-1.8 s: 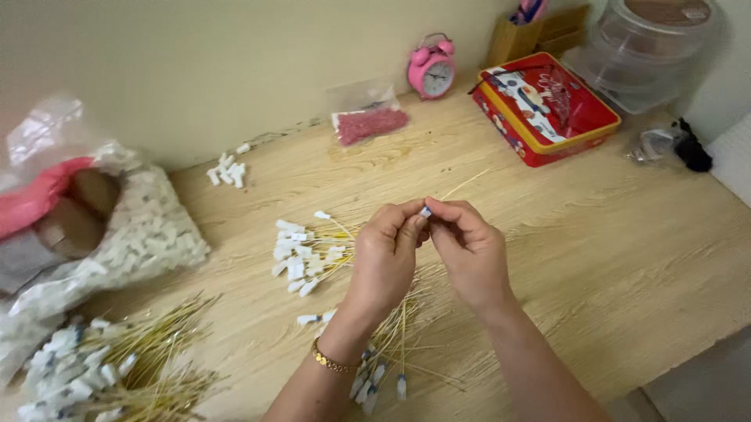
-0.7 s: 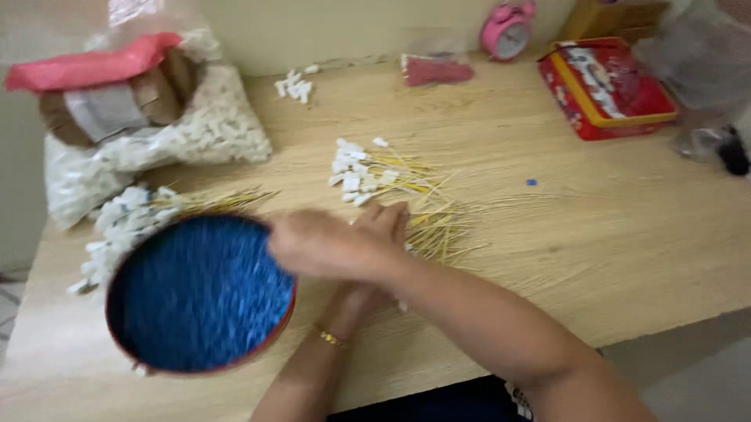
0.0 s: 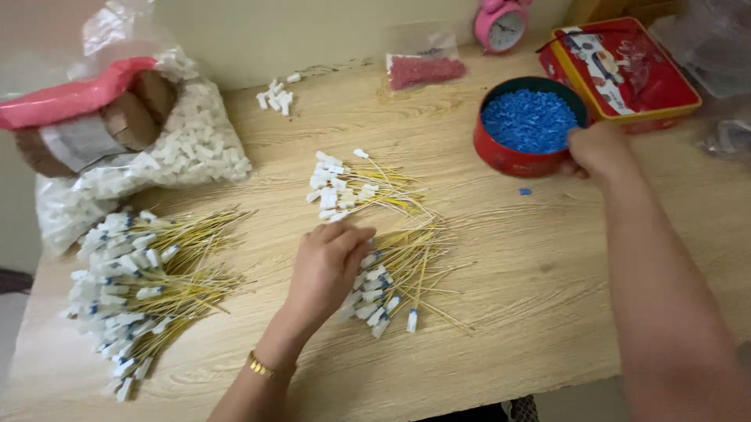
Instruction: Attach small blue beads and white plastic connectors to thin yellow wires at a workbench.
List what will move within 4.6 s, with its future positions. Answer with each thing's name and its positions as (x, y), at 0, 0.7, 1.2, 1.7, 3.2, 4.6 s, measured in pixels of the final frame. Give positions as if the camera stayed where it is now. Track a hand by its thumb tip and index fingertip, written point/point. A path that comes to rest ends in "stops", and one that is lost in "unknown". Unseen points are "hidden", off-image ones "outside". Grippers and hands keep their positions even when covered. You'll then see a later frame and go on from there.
round red tin of blue beads: (530, 128) (501, 108) stops
yellow wire with white connector: (368, 244) (325, 239) (325, 239) hidden hidden hidden
yellow wire with white connector: (363, 154) (363, 154) (344, 143) (300, 183) (352, 196) (323, 242)
small blue bead: (524, 191) (505, 163) (492, 144) (213, 206) (278, 192) hidden
left hand: (369, 245)/(374, 233) (332, 147)/(341, 131) (341, 153)/(342, 147) (328, 188)/(331, 163) (362, 204)/(365, 182) (335, 207)/(336, 191)
right hand: (579, 138)/(573, 154) (513, 182)/(509, 176) (505, 171)/(506, 163) (365, 187)/(362, 174) (368, 203)/(354, 189) (480, 185)/(481, 178)

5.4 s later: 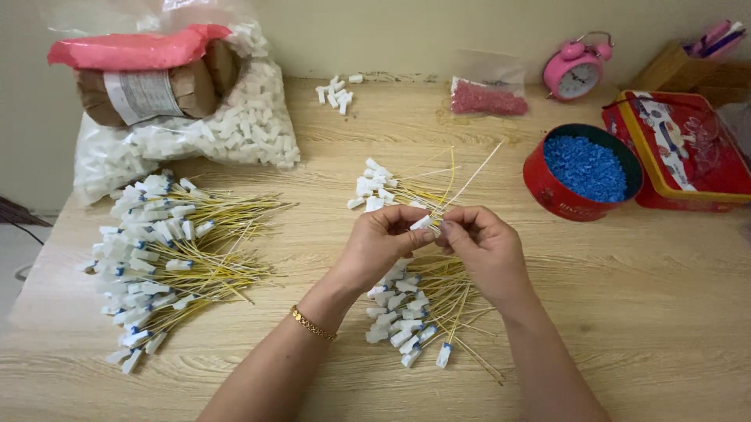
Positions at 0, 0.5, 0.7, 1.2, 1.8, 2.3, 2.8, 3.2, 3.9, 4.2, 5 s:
yellow wire with white connector: (422, 223) (426, 230) (426, 228) (407, 215) (404, 253) (404, 253) (404, 253) (404, 253) hidden hidden hidden
yellow wire with white connector: hidden hidden hidden hidden hidden hidden (370, 212) (386, 211) (386, 215) (389, 215) (398, 221)
small blue bead: (442, 223) (437, 224) (436, 222) (413, 216) hidden hidden hidden hidden hidden hidden hidden
left hand: (434, 237)/(429, 215) (440, 242)/(433, 220) (439, 239)/(430, 218) (413, 225)/(412, 208) (389, 231)/(387, 218) (385, 232)/(390, 220) (376, 225)/(383, 211) (377, 215)/(384, 202) (386, 218)/(387, 206) (388, 219)/(389, 208) (395, 226)/(398, 215)
right hand: (446, 225)/(445, 218) (438, 230)/(434, 219) (443, 233)/(434, 218) (456, 231)/(444, 206) (575, 183)/(577, 185) (574, 171)/(576, 169) (606, 144)/(595, 161) (428, 206)/(425, 183) (423, 216)/(414, 205) (426, 216)/(416, 204) (414, 226)/(413, 215)

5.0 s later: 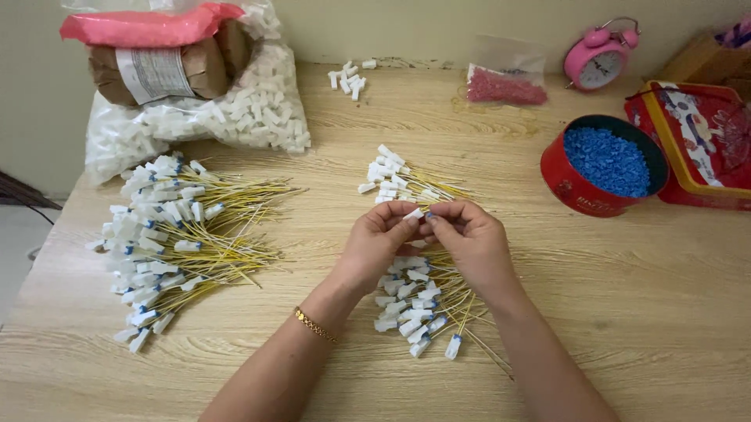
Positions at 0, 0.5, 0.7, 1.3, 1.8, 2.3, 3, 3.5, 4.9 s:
yellow wire with white connector: (414, 215) (423, 219) (422, 218) (424, 226) (405, 240) hidden hidden hidden hidden
yellow wire with white connector: hidden hidden hidden hidden hidden hidden (384, 205) (390, 209) (429, 231)
small blue bead: hidden hidden hidden hidden hidden hidden hidden (467, 204) (435, 227)
left hand: (412, 220)/(414, 208) (427, 228)/(430, 207) (423, 225)/(426, 208) (422, 234)/(429, 221) (404, 255)/(410, 235) (382, 230)/(380, 218) (385, 228)/(391, 218) (394, 230)/(400, 222) (431, 241)/(432, 221)
right hand: (431, 220)/(431, 209) (438, 217)/(433, 210) (432, 223)/(429, 210) (451, 235)/(438, 210) (523, 225)/(509, 217) (596, 182)/(601, 179) (594, 149)/(599, 140) (477, 209)/(471, 192) (435, 232)/(434, 222)

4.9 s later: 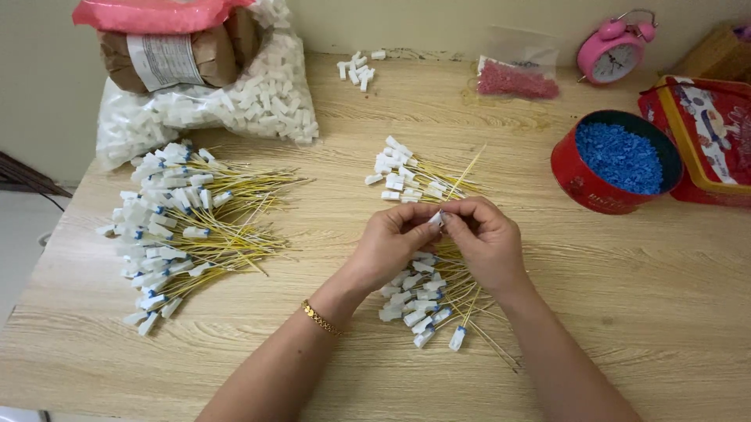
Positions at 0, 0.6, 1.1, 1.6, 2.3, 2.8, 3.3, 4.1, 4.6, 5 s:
yellow wire with white connector: (435, 219) (434, 216) (428, 217) (392, 224) hidden hidden hidden hidden hidden hidden
yellow wire with white connector: hidden hidden hidden hidden (393, 168) (398, 178) (419, 199) (431, 203) stops
left hand: (438, 229)/(439, 209) (439, 223)/(438, 203) (435, 223)/(437, 207) (386, 196)/(389, 188) (389, 175)/(388, 160) (396, 187)/(402, 173) (427, 208)/(422, 185) (434, 212)/(436, 191) (434, 214)/(434, 193) (426, 211)/(429, 193)
right hand: (443, 219)/(442, 210) (443, 220)/(439, 206) (446, 224)/(430, 211) (605, 167)/(613, 166) (589, 172)/(590, 170) (597, 136)/(596, 123) (430, 207)/(437, 181) (446, 200)/(442, 190) (443, 203)/(439, 192) (440, 213)/(429, 188)

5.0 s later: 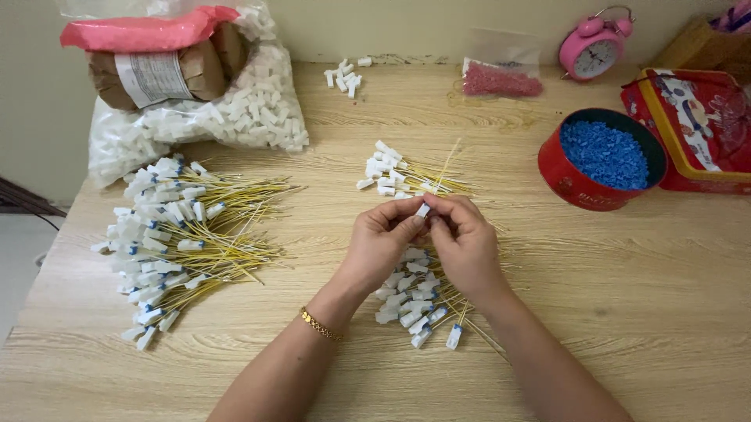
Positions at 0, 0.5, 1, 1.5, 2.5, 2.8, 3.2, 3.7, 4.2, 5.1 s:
yellow wire with white connector: (422, 211) (418, 214) (416, 234) hidden hidden hidden hidden hidden hidden hidden
yellow wire with white connector: hidden hidden hidden (403, 202) (413, 185) (425, 197) (430, 201) (423, 203) hidden hidden
left hand: (422, 219)/(423, 201) (419, 222)/(421, 201) (408, 233)/(416, 228) (401, 210)/(405, 194) (410, 193)/(410, 180) (428, 206)/(425, 192) (437, 211)/(434, 193) (422, 210)/(422, 198) (401, 197)/(405, 183) (380, 194)/(386, 181)
right hand: (435, 221)/(423, 197) (429, 228)/(418, 201) (581, 159)/(580, 135) (586, 173)/(580, 172) (453, 181)/(456, 178) (431, 199)/(437, 192) (435, 202)/(440, 196) (433, 211)/(427, 200) (581, 169)/(583, 168) (580, 148)/(577, 145)

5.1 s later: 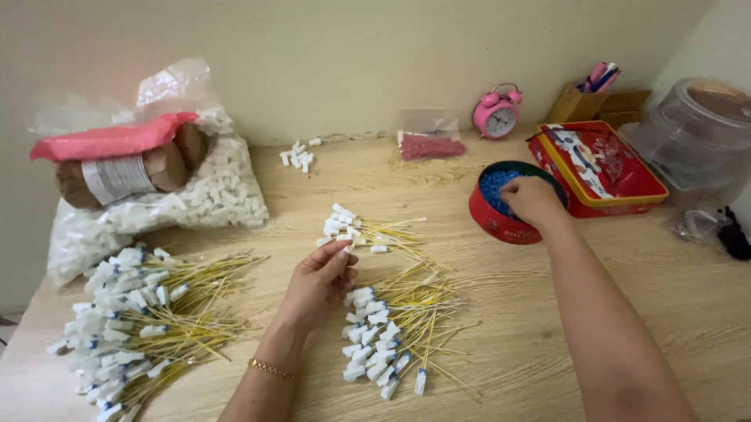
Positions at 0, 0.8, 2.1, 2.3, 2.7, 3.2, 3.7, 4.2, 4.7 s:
yellow wire with white connector: (349, 246) (353, 247) (376, 256) (375, 257) (376, 284) (372, 286) (372, 286) hidden hidden
yellow wire with white connector: hidden hidden hidden hidden hidden hidden (361, 248) (380, 257) (384, 262)
small blue bead: hidden (490, 177) (379, 252) (377, 253) (385, 283) (381, 285) (381, 285) hidden hidden
small blue bead: hidden (464, 241) (464, 241) (464, 241) (451, 240) (436, 239) (420, 238) (400, 256) (385, 258)
left hand: (343, 254)/(348, 242) (355, 253)/(353, 248) (385, 260)/(381, 250) (384, 260)/(381, 250) (382, 291)/(381, 278) (351, 248)/(348, 241) (357, 257)/(361, 244) (390, 265)/(384, 253) (390, 270)/(387, 257)
right hand: (505, 196)/(504, 193) (499, 179)/(496, 174) (387, 262)/(377, 251) (386, 264)/(375, 251) (467, 242)/(464, 229) (463, 238)/(467, 234) (426, 232)/(416, 229) (404, 257)/(400, 247) (391, 261)/(383, 253)

